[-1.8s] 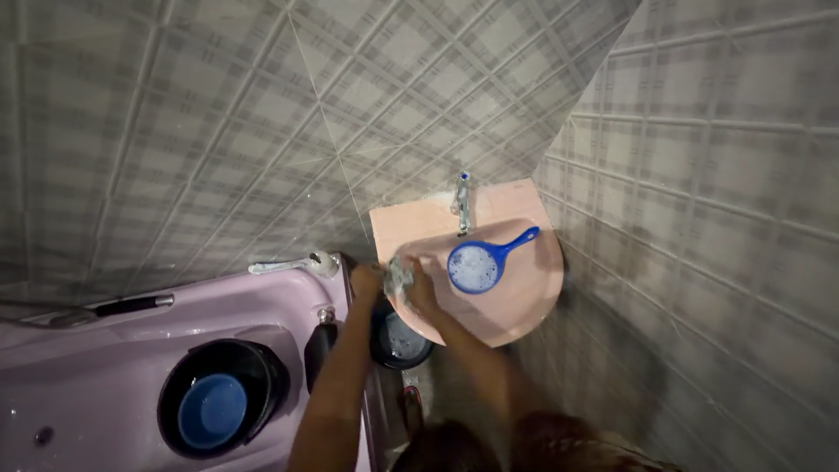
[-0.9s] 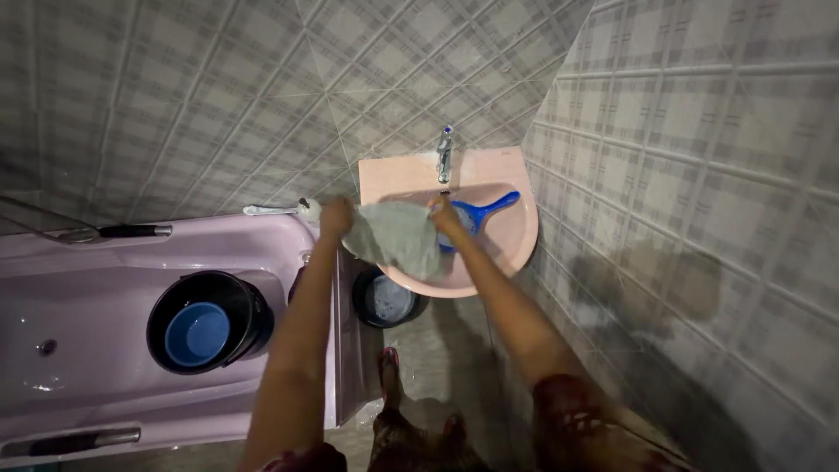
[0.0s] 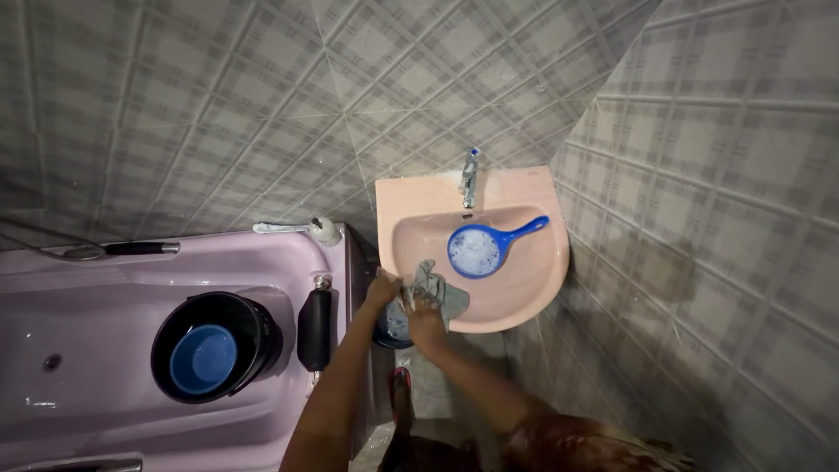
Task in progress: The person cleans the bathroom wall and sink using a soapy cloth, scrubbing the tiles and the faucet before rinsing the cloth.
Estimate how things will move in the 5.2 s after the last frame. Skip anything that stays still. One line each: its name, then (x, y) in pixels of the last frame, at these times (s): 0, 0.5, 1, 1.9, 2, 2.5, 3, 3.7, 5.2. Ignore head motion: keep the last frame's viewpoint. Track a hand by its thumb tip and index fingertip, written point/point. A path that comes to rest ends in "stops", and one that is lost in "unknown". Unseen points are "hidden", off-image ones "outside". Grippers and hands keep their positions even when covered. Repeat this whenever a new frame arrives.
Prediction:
grey-green cloth: (435, 291) (430, 254) (450, 298) (530, 297) (516, 302) (489, 312) (452, 303) (504, 305) (540, 287)
left hand: (404, 275)/(388, 264) (385, 257)/(376, 254) (390, 267)/(387, 265) (430, 294)/(426, 274) (428, 295)/(426, 279) (427, 300)/(426, 284) (441, 304)/(439, 298) (449, 301)/(450, 294) (450, 313)/(451, 303)
right hand: (414, 315)/(405, 292) (389, 256)/(408, 224) (419, 314)/(414, 286) (508, 308)/(512, 303) (489, 309)/(493, 306) (475, 324)/(477, 306) (433, 321)/(436, 312) (484, 313)/(491, 300) (527, 302)/(531, 292)

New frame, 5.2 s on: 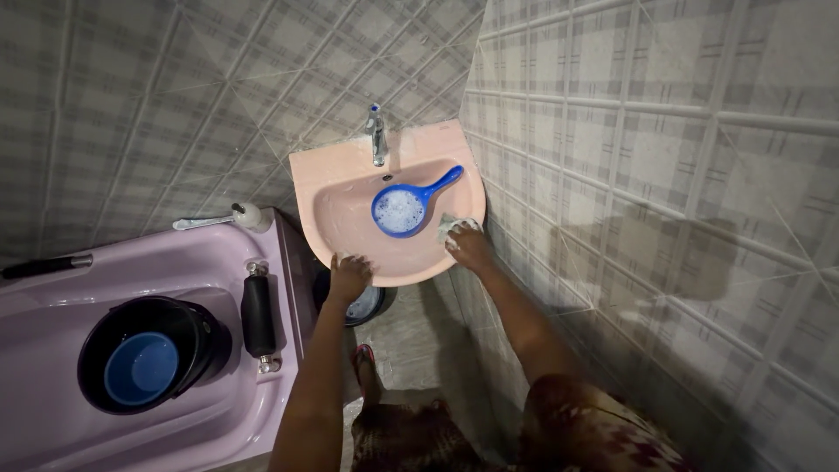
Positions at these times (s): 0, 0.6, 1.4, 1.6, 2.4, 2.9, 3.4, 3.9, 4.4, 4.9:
grey-green cloth: (454, 228) (426, 262) (479, 232) (484, 230) (480, 225) (481, 224) (478, 233) (490, 182) (496, 205) (503, 216)
blue plastic scoop with handle: (405, 207) (405, 207) (426, 210) (419, 216) (336, 163) (335, 155) (343, 146) stops
left hand: (372, 270)/(373, 261) (368, 260)/(364, 252) (403, 228)/(402, 226) (401, 238)/(389, 228) (329, 199)/(306, 184) (312, 163)/(316, 165) (300, 178)/(304, 182) (458, 254)/(454, 251) (461, 255)/(456, 259) (480, 230)/(472, 214)
right hand: (443, 245)/(447, 234) (421, 279)/(421, 264) (461, 253)/(473, 229) (466, 249)/(477, 224) (466, 247)/(476, 224) (467, 246)/(477, 223) (456, 255)/(472, 232) (488, 203)/(491, 177) (482, 223)/(494, 196) (484, 243)/(501, 218)

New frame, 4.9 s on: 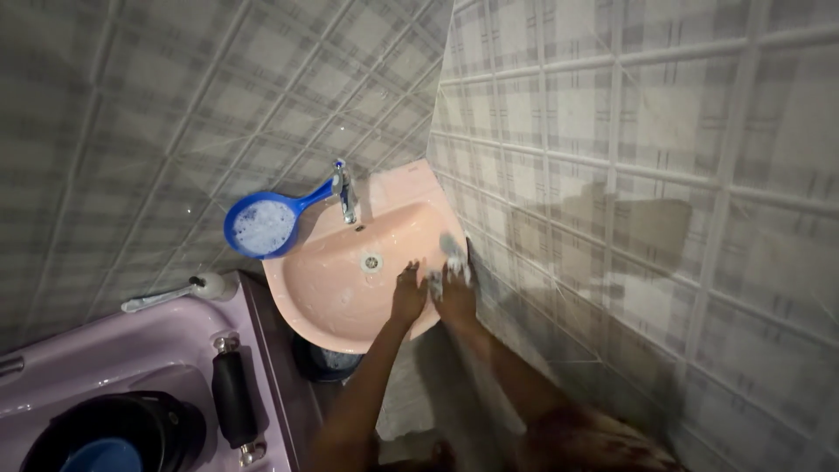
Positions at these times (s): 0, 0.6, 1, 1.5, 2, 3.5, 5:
grey-green cloth: (450, 258) (406, 194) (413, 173) (379, 179) (420, 235) (412, 270) (324, 287)
left hand: (429, 279)/(417, 262) (401, 202)/(392, 182) (397, 186)/(385, 173) (382, 194)/(377, 179) (427, 260)/(428, 241) (412, 298)/(417, 280) (334, 314)/(326, 295)
right hand: (436, 290)/(448, 261) (373, 200)/(385, 172) (409, 190)/(412, 166) (379, 210)/(383, 196) (424, 265)/(427, 243) (414, 285)/(416, 267) (323, 327)/(318, 306)

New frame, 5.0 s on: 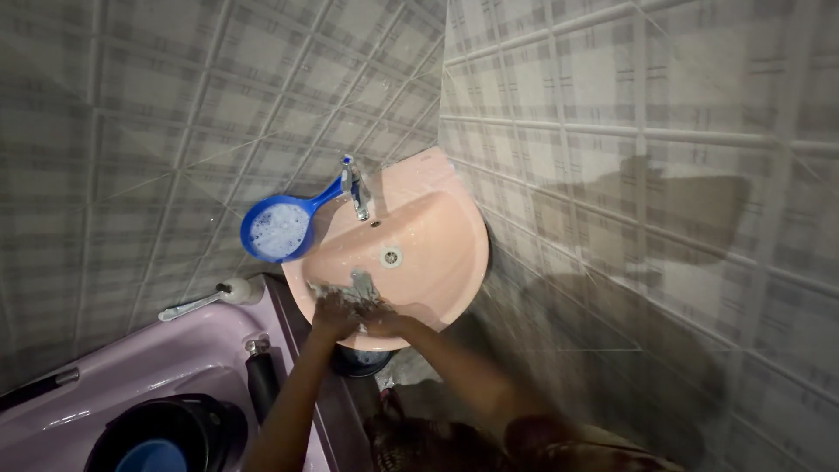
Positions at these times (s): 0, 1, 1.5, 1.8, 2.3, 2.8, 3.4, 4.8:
grey-green cloth: (354, 290) (397, 283) (388, 282) (385, 265) (412, 301) (385, 269) (382, 261) (388, 241)
left hand: (366, 317)/(357, 298) (400, 313)/(400, 304) (392, 320)/(382, 288) (399, 302)/(379, 280) (396, 296)/(394, 290) (374, 276)/(371, 259) (369, 273)/(358, 252) (346, 264)/(344, 258)
right hand: (356, 331)/(349, 309) (395, 299)/(390, 269) (387, 310)/(378, 277) (382, 285)/(386, 249) (417, 292)/(411, 286) (373, 296)/(363, 276) (385, 280)/(376, 257) (403, 224)/(415, 212)

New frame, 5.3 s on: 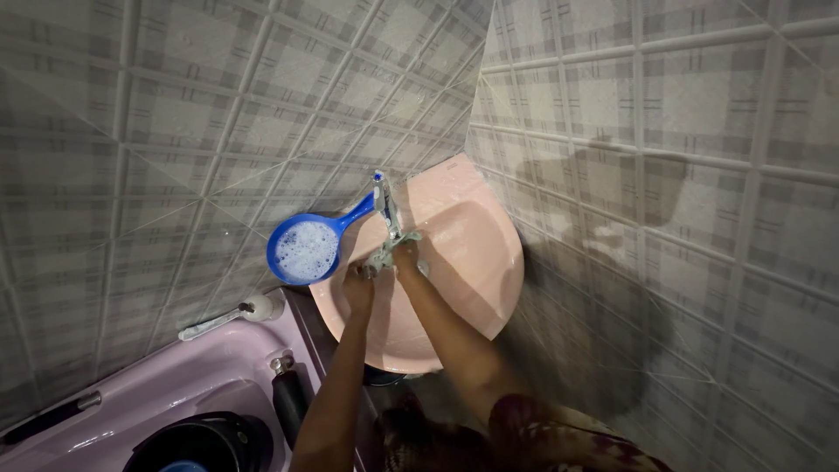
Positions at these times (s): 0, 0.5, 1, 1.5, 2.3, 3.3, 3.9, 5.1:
grey-green cloth: (389, 253) (420, 227) (405, 229) (412, 230) (376, 226) (319, 252) (434, 324) (420, 318)
blue plastic scoop with handle: (311, 245) (311, 245) (311, 245) (311, 245) (314, 243) (310, 389) (351, 434) (367, 380)
left hand: (366, 264)/(364, 260) (378, 255)/(372, 247) (378, 257)/(377, 246) (386, 268)/(381, 240) (294, 258)/(308, 256) (300, 423)/(300, 416) (354, 457)/(352, 443) (365, 375)/(362, 373)
right hand: (404, 235)/(411, 223) (434, 211)/(447, 197) (420, 193)/(435, 178) (394, 257)/(390, 241) (351, 242)/(348, 225) (323, 274)/(312, 256) (453, 345)/(435, 338) (437, 342)/(429, 334)

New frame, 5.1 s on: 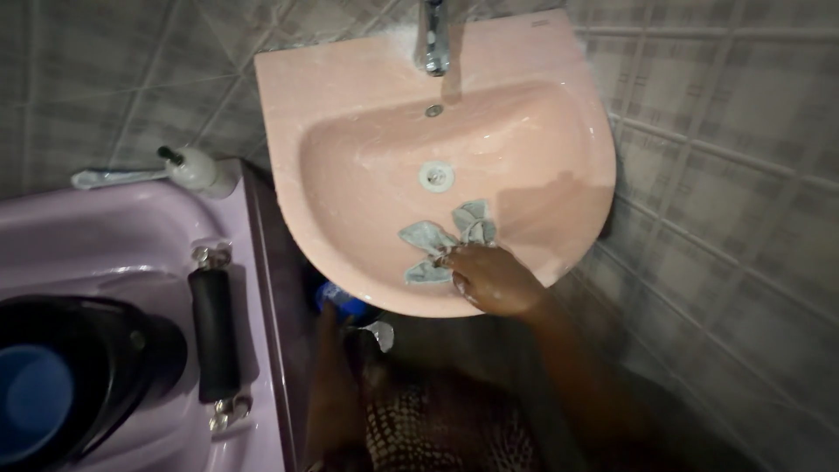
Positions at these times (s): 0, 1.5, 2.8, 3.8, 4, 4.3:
grey-green cloth: (446, 243) outside outside hidden hidden hidden
left hand: (339, 295)/(336, 291) outside outside outside unknown
right hand: (459, 283)/(451, 269) outside outside unknown

